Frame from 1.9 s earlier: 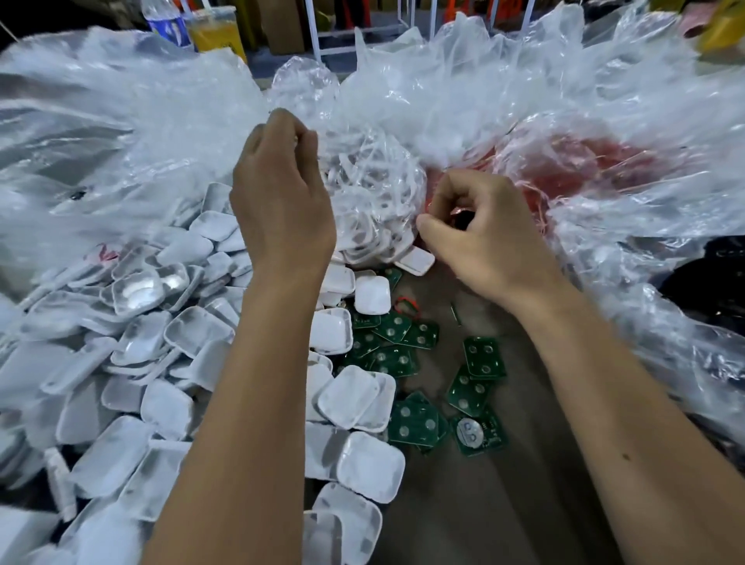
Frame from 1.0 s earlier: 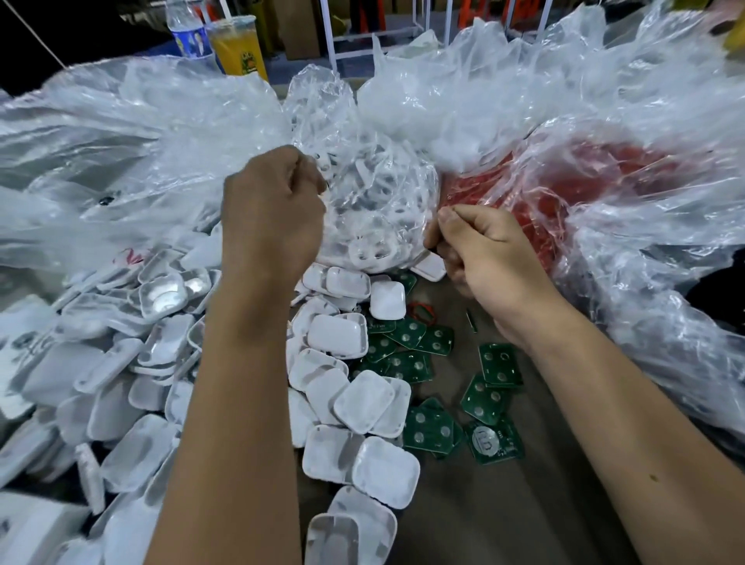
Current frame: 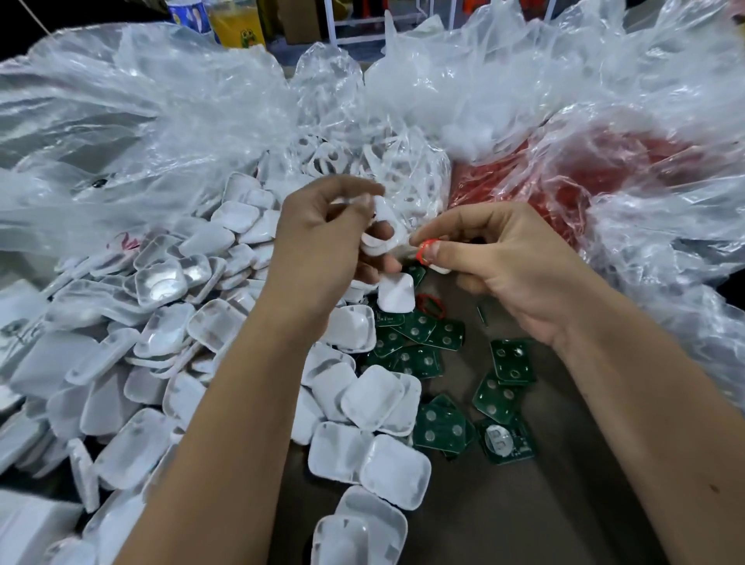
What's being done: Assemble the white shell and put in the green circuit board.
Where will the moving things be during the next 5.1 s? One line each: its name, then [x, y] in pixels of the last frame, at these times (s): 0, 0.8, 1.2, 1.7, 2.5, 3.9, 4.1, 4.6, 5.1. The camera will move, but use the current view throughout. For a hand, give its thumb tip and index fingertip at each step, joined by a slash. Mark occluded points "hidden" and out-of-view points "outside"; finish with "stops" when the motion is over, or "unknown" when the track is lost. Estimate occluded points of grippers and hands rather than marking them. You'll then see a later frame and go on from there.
white shell with two holes: [380, 227] [386, 242] [395, 255] [381, 219] [371, 235] [402, 242] [400, 239] stops
red oval ring: [427, 252] [416, 226] [415, 239] [434, 213] [432, 227] [403, 251] stops
left hand: [363, 203]/[383, 191] [407, 243]/[406, 232] [406, 223]/[414, 245] [415, 227]/[415, 209] [412, 230]/[424, 221] [393, 223]/[404, 224] [390, 220]/[400, 222] [389, 220]/[400, 221] [392, 231]/[407, 214]
right hand: [419, 254]/[415, 245] [407, 225]/[435, 224] [421, 226]/[418, 217] [448, 205]/[445, 213] [440, 219]/[429, 221] [407, 239]/[410, 237] [408, 235]/[416, 232] [406, 237]/[417, 236] [409, 240]/[420, 237]

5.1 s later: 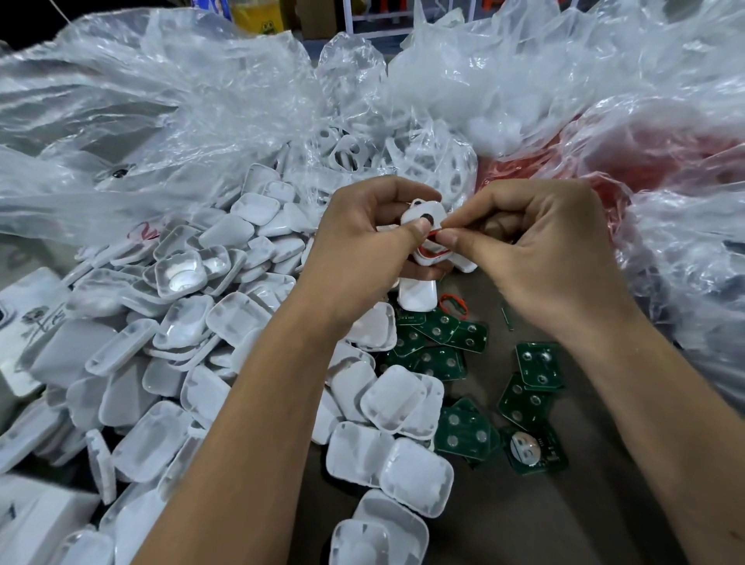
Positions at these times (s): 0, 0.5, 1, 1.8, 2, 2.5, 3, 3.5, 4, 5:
white shell with two holes: [426, 231] [429, 231] [441, 228] [438, 205] [434, 218] [435, 216] [436, 220] [439, 220] [457, 203] [456, 208]
red oval ring: [433, 245] [436, 252] [444, 247] [448, 205] [439, 233] [437, 226] [436, 232] [438, 234] [452, 223] [454, 233]
left hand: [417, 227]/[433, 209] [425, 231]/[442, 207] [439, 241]/[453, 202] [443, 219]/[436, 204] [437, 220]/[436, 214] [419, 208]/[424, 207] [421, 210]/[424, 211] [423, 213]/[428, 209] [443, 221]/[442, 199] [444, 229]/[440, 216]
right hand: [436, 236]/[447, 234] [439, 244]/[452, 242] [442, 247]/[463, 225] [460, 210]/[475, 181] [446, 221]/[446, 203] [449, 224]/[456, 219] [445, 229]/[449, 227] [441, 234]/[460, 227] [465, 219]/[456, 220] [458, 217]/[456, 227]

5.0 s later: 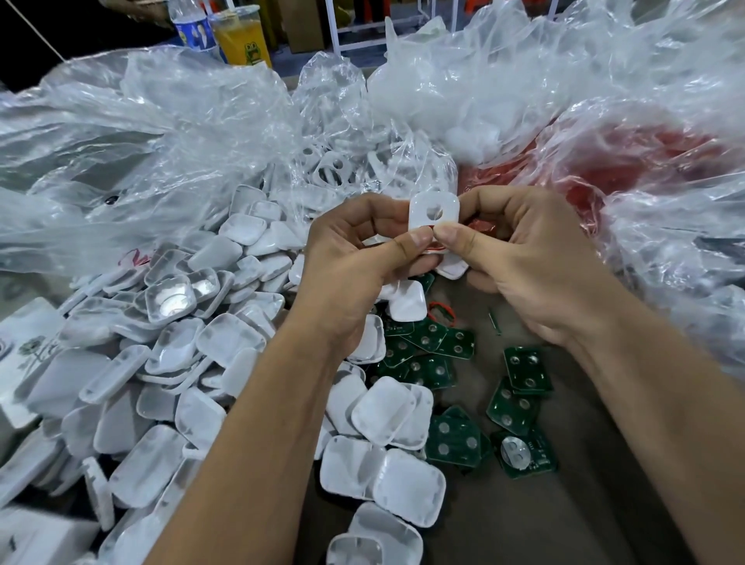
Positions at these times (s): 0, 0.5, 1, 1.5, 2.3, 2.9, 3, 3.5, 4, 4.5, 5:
white shell with two holes: [433, 219] [421, 214] [413, 205] [380, 200] [401, 223] [403, 228] [408, 230] [417, 230] [422, 230] [425, 233] [437, 215]
red oval ring: [433, 243] [426, 224] [410, 215] [382, 206] [402, 232] [402, 239] [406, 239] [413, 246] [424, 241] [426, 244] hidden
black oval button piece: hidden hidden [464, 235] [444, 236] [440, 231] [436, 228] [421, 234] [413, 242] [423, 241] [425, 243] [435, 222]
left hand: [423, 240]/[418, 228] [417, 228]/[407, 223] [417, 220]/[399, 198] [388, 208]/[373, 177] [388, 203]/[386, 214] [393, 200]/[396, 217] [396, 201]/[400, 220] [406, 201]/[400, 226] [405, 211]/[401, 225] [409, 212]/[403, 226] [424, 208]/[413, 215]
right hand: [435, 228]/[435, 237] [457, 210]/[438, 231] [442, 254]/[454, 223] [455, 238]/[435, 233] [445, 229]/[448, 220] [437, 233]/[445, 225] [435, 233]/[437, 226] [423, 237]/[435, 227] [416, 235]/[442, 221] [416, 250]/[435, 225] [434, 219]/[457, 204]

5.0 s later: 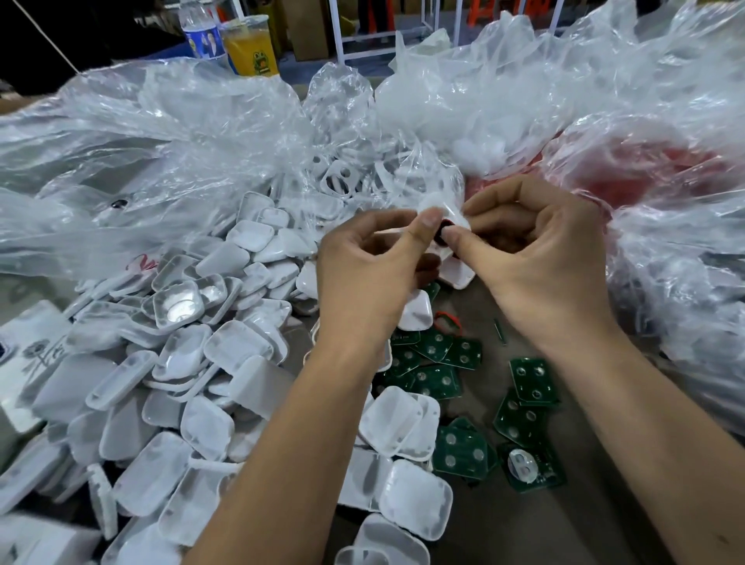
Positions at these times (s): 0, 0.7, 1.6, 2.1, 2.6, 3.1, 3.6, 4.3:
white shell with two holes: [446, 225] [433, 216] [463, 221] [470, 220] [465, 221] [445, 211] [408, 214] [439, 247]
red oval ring: hidden hidden hidden [474, 231] [467, 231] [452, 220] [446, 236] [438, 260]
black oval button piece: [443, 232] hidden [466, 225] [471, 231] [465, 231] [449, 220] [412, 222] [437, 259]
small white round button: hidden hidden hidden hidden hidden hidden [480, 201] [468, 221]
left hand: [433, 218]/[421, 225] [426, 212]/[437, 216] [452, 223]/[470, 223] [453, 234]/[485, 216] [449, 231]/[486, 213] [437, 223]/[456, 196] [400, 227]/[416, 197] [420, 252]/[457, 225]
right hand: [443, 229]/[467, 215] [441, 223]/[452, 202] [469, 217]/[473, 196] unknown

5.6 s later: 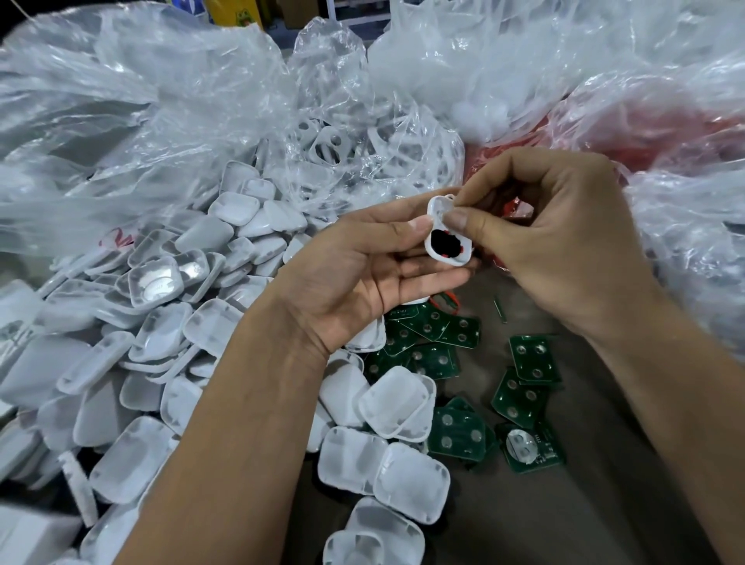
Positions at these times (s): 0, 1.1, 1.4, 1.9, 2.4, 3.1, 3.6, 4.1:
white shell with two holes: [448, 231] [441, 193] [436, 190] [439, 187] [422, 176] [405, 172] [409, 171] [397, 166]
red oval ring: hidden [447, 205] [443, 201] [436, 193] [428, 186] [412, 180] hidden hidden
black oval button piece: [446, 243] [444, 205] [436, 200] [442, 196] [425, 186] [410, 180] [413, 181] [402, 176]
translucent silicone pad: hidden hidden hidden hidden hidden [498, 104] [471, 194] [499, 187]
left hand: [431, 232]/[463, 209] [427, 201]/[451, 175] [425, 195]/[444, 174] [427, 191]/[445, 170] [408, 183]/[432, 154] [395, 178]/[410, 152] [400, 182]/[413, 151] [387, 175]/[399, 146]
right hand: [444, 214]/[459, 204] [485, 188]/[449, 182] [494, 201]/[443, 202] [505, 186]/[470, 163] [512, 90]/[502, 74] [492, 93]/[508, 76] [471, 182]/[478, 191] [497, 183]/[534, 182]

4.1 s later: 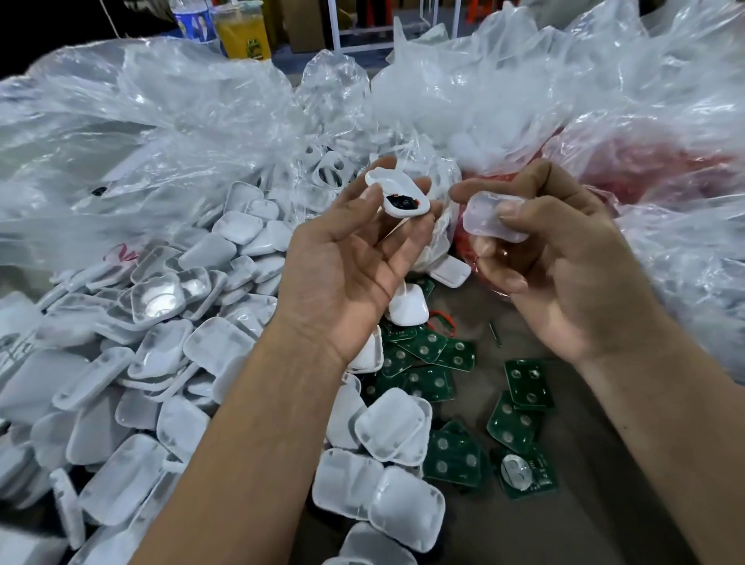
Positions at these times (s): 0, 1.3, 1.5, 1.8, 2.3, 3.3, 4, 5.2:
white shell with two holes: [398, 193] [410, 218] [409, 219] [411, 223] [412, 238] [445, 239] [450, 241] [451, 236]
black oval button piece: [403, 203] [420, 223] [420, 225] [420, 229] [423, 243] [459, 241] [462, 248] [464, 236]
translucent silicone pad: [496, 217] [465, 210] [461, 208] [462, 210] [448, 227] [447, 237] [451, 240] [454, 235]
left hand: [390, 202]/[401, 174] [408, 240]/[398, 194] [407, 241]/[398, 196] [408, 247]/[401, 200] [423, 281]/[408, 221] [453, 279]/[437, 226] [456, 285]/[442, 231] [457, 276]/[440, 226]
right hand: [494, 213]/[529, 213] [453, 231]/[461, 184] [451, 237]/[454, 181] [447, 235]/[467, 192] [454, 225]/[466, 220] [462, 216]/[470, 234] [454, 216]/[471, 234] [467, 217]/[472, 229]

